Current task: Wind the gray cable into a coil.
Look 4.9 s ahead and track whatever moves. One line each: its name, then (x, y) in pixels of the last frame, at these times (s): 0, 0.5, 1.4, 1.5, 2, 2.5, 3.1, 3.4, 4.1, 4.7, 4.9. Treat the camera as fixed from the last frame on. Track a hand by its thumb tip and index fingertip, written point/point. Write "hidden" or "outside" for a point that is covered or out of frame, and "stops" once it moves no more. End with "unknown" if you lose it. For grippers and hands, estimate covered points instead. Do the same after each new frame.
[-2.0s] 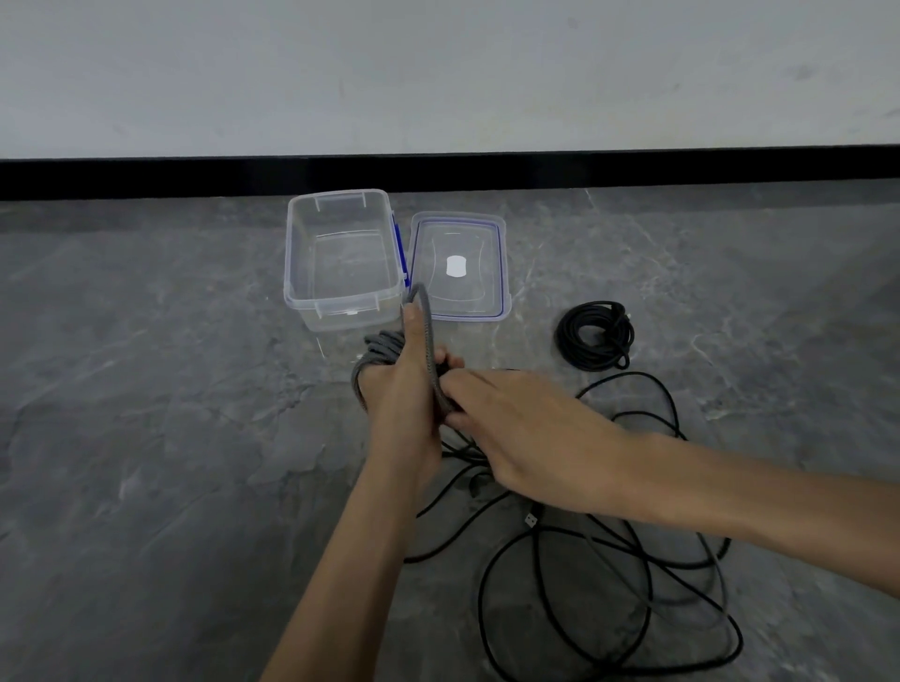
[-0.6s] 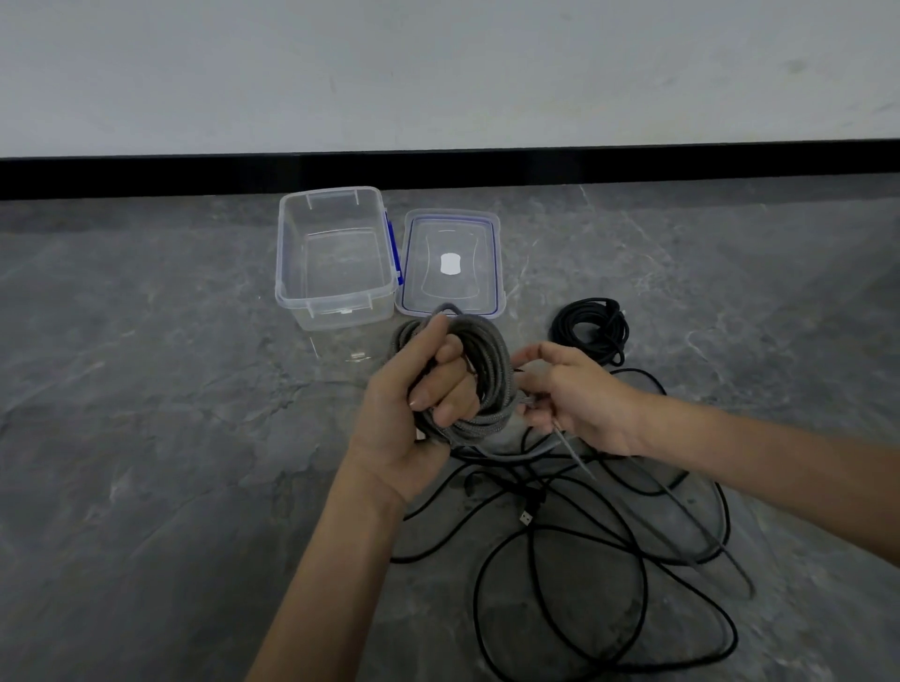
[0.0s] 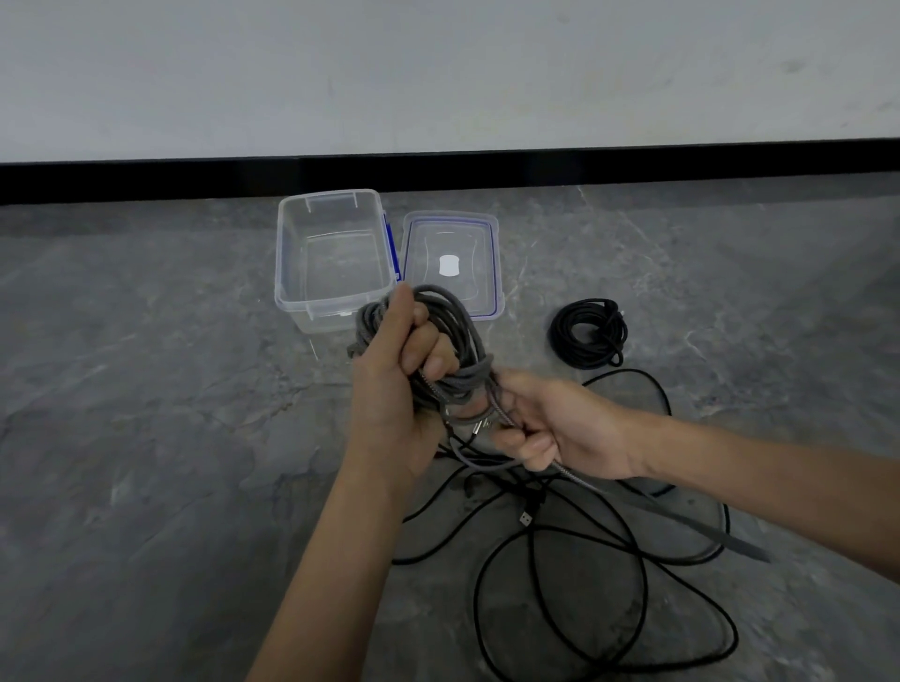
gray braided cable: (439, 345) (359, 345) (494, 389) (501, 376) (408, 331) (389, 349) (380, 353) (379, 353) (475, 396) (491, 371) (475, 366)
left hand: (401, 287)/(420, 319) (382, 293)/(394, 344) (494, 349)/(477, 390) (495, 325)/(477, 371) (447, 293)/(445, 355) (462, 330)/(451, 358) (460, 342)/(446, 369) (456, 343)/(447, 372) (535, 403)/(508, 425) (460, 309)/(457, 350) (444, 318)/(434, 346)
right hand: (485, 381)/(459, 414) (483, 492)/(501, 505) (513, 287)/(510, 296) (504, 314)/(501, 327) (452, 448)/(474, 466) (462, 460)/(476, 457) (515, 377)/(509, 383) (517, 322)/(494, 361) (505, 298)/(506, 306) (510, 285)/(487, 359) (508, 304)/(491, 387)

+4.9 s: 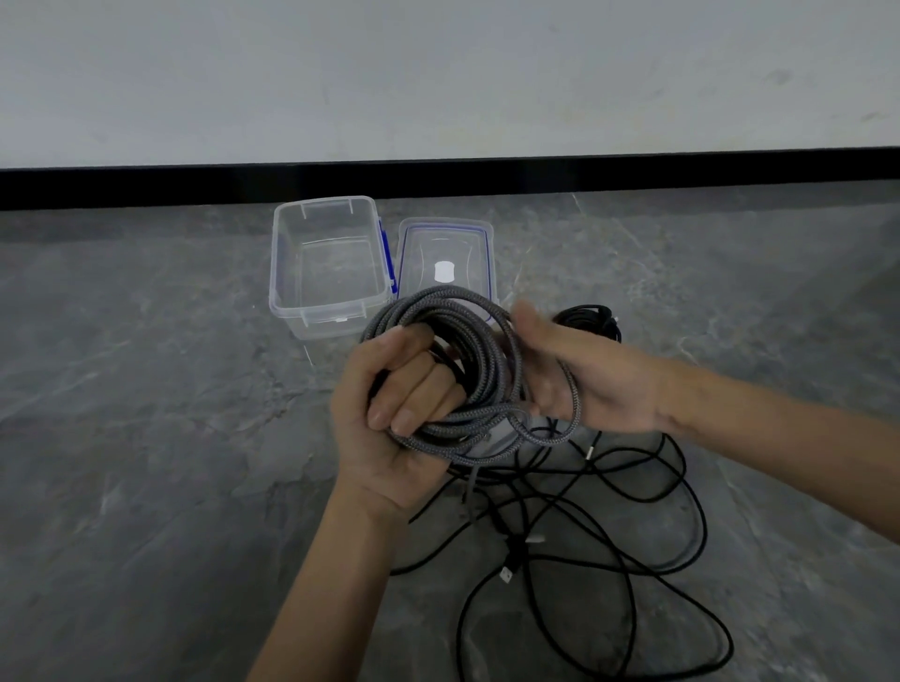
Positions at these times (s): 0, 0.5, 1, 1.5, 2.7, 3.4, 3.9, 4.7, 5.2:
gray braided cable: (467, 374) (471, 380) (490, 374) (504, 379) (511, 403) (512, 402) (518, 400) (499, 407) (490, 407)
left hand: (436, 326)/(425, 354) (443, 338)/(434, 368) (479, 348)/(490, 377) (481, 355)/(454, 408) (460, 339)/(447, 403) (459, 373)/(474, 386) (458, 373)/(471, 381) (504, 392)/(487, 379) (470, 379)/(454, 367)
right hand: (499, 312)/(483, 395) (469, 361)/(471, 372) (489, 352)/(490, 369) (504, 367)/(515, 384) (519, 391)/(539, 399) (522, 390)/(541, 400) (526, 386)/(544, 397) (499, 401)/(506, 408) (488, 417)/(497, 406)

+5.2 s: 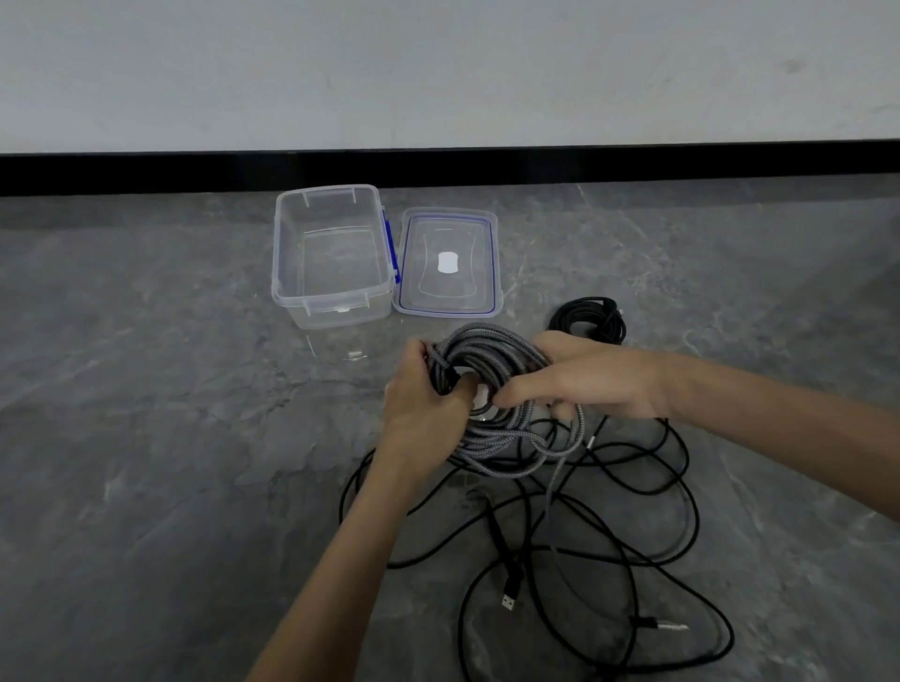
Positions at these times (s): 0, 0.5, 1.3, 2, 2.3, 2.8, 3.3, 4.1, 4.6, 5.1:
gray braided cable: (495, 398) (450, 371) (421, 335) (491, 410) (495, 407) (468, 385) (448, 372) (464, 361) (476, 376) (488, 362)
left hand: (475, 369)/(459, 357) (448, 358)/(436, 367) (416, 309)/(402, 316) (486, 370)/(477, 364) (469, 362)/(480, 377) (455, 347)/(459, 345) (436, 331)/(449, 339) (446, 334)/(457, 336) (449, 342)/(468, 350) (461, 328)/(483, 340)
right hand: (493, 407)/(502, 397) (500, 345)/(500, 388) (491, 364)/(483, 413) (472, 366)/(492, 360) (500, 336)/(497, 334) (530, 317)/(524, 346) (459, 335)/(453, 330) (474, 340)/(469, 314) (507, 314)/(479, 321) (531, 403)/(492, 397)

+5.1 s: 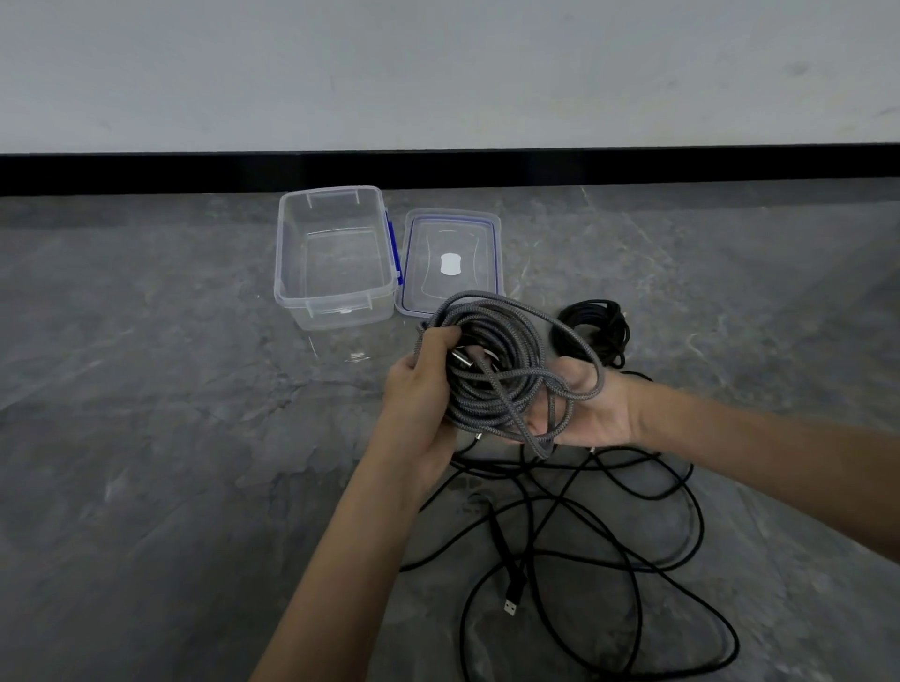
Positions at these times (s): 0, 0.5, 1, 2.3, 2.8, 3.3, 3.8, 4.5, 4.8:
gray braided cable: (492, 366) (501, 372) (482, 360) (409, 347) (425, 353) (430, 353) (438, 364) (438, 355) (445, 353)
left hand: (465, 331)/(487, 343) (473, 336)/(492, 350) (457, 327)/(455, 341) (391, 324)/(386, 335) (406, 329)/(390, 342) (426, 327)/(418, 333) (420, 336)/(407, 351) (438, 325)/(431, 317) (449, 320)/(431, 309)
right hand: (536, 407)/(496, 401) (514, 425)/(483, 407) (525, 426)/(498, 417) (509, 401)/(507, 402) (510, 339)/(500, 356) (489, 349)/(488, 343) (504, 359)/(504, 350) (510, 346)/(522, 339) (494, 369)/(504, 348)

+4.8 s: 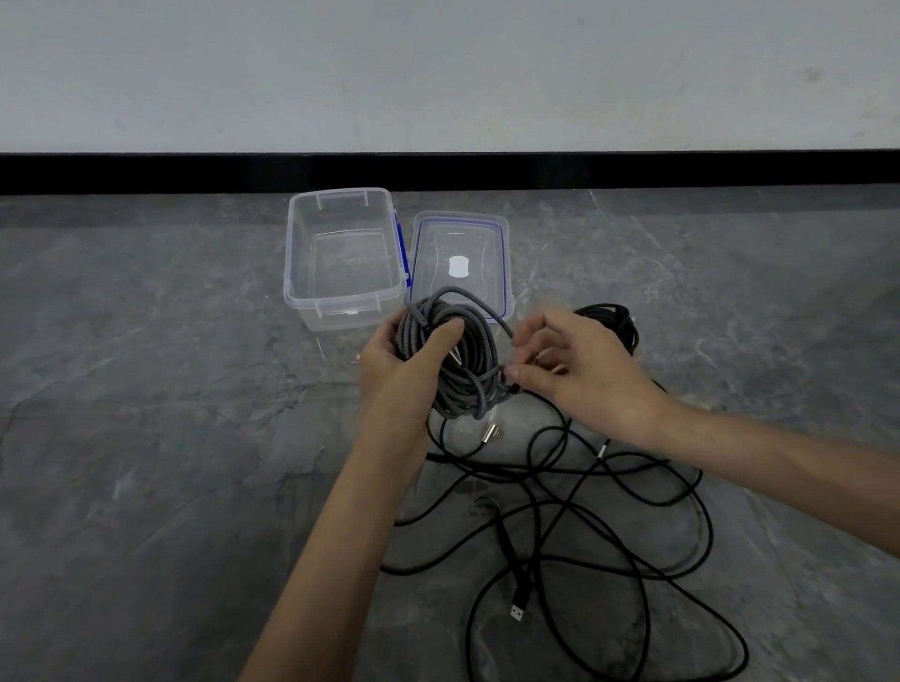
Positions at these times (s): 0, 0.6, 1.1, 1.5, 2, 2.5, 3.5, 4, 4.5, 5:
gray braided cable: (456, 356) (461, 360) (456, 360) (474, 360) (475, 361) (474, 368) (461, 359) (464, 354) (480, 364) (496, 383)
left hand: (460, 322)/(442, 311) (464, 333)/(444, 315) (439, 334)/(437, 335) (473, 329)/(473, 333) (480, 335)/(462, 324) (464, 345)/(465, 346) (442, 335)/(427, 322) (448, 331)/(421, 309) (482, 347)/(456, 321) (489, 358)/(483, 343)
right hand: (504, 372)/(515, 351) (524, 383)/(518, 362) (516, 337)/(515, 341) (526, 331)/(520, 340) (532, 352)/(533, 366) (516, 331)/(531, 338) (508, 325)/(509, 342) (502, 355)/(481, 323) (499, 366)/(516, 337) (487, 383)/(484, 324)

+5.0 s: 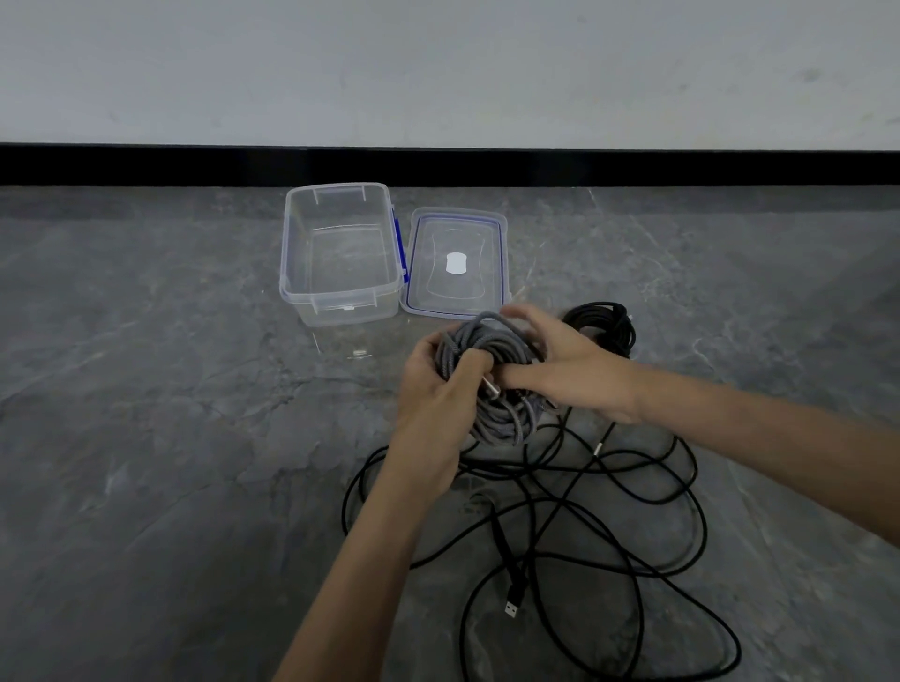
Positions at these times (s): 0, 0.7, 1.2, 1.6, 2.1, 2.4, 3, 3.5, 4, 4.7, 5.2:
gray braided cable: (492, 380) (510, 390) (498, 388) (457, 363) (456, 360) (445, 356) (460, 356) (482, 363) (485, 367) (493, 361) (496, 368)
left hand: (485, 354)/(480, 340) (498, 363)/(488, 343) (481, 363)/(472, 346) (438, 344)/(430, 336) (453, 339)/(422, 319) (433, 343)/(406, 327) (463, 335)/(428, 319) (499, 331)/(473, 322) (482, 327)/(480, 330) (496, 328)/(483, 327) (498, 342)/(488, 341)
right hand: (483, 380)/(481, 320) (493, 381)/(481, 355) (491, 381)/(482, 354) (531, 349)/(508, 381) (512, 390)/(510, 394) (519, 372)/(510, 385) (509, 360)/(508, 376) (517, 368)/(483, 360) (507, 366)/(505, 365) (516, 357)/(511, 352) (507, 358)/(507, 353)

